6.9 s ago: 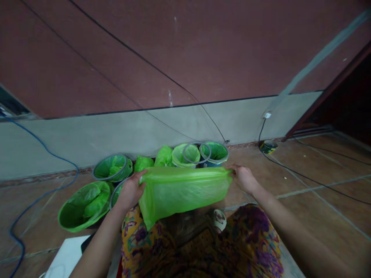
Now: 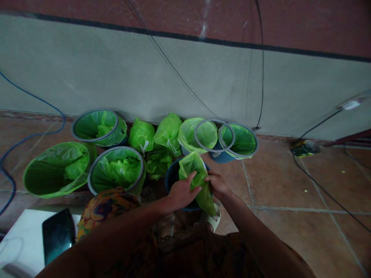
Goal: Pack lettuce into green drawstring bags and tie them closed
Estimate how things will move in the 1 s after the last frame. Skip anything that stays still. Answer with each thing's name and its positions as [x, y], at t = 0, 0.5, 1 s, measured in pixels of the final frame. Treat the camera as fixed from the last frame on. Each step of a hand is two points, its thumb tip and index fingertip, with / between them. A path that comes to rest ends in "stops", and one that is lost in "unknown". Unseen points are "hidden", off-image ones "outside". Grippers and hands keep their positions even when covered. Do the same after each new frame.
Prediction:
green plastic bag: [197, 180] [198, 186] [192, 190]
right hand: [205, 180]/[200, 175] [210, 175]/[210, 180] [220, 182]/[218, 173]

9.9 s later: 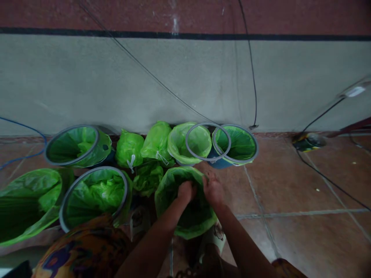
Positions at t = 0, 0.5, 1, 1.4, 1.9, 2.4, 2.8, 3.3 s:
green plastic bag: [185, 201] [187, 200] [185, 201] [179, 205] [181, 207] [183, 207] [179, 207] [179, 207]
blue plastic bin: [186, 202] [187, 202] [185, 203] [180, 206] [181, 208] [183, 209] [179, 209] [179, 209]
grey plastic ring: [208, 142] [208, 142] [208, 142] [208, 142] [208, 142] [208, 142] [209, 141] [194, 186]
right hand: [204, 178]/[206, 171] [204, 171]/[202, 170] [195, 173]/[191, 169] [203, 186]/[202, 181] [192, 171]/[190, 172] [194, 174]/[199, 171] [216, 155]/[216, 157] [221, 204]/[220, 209]

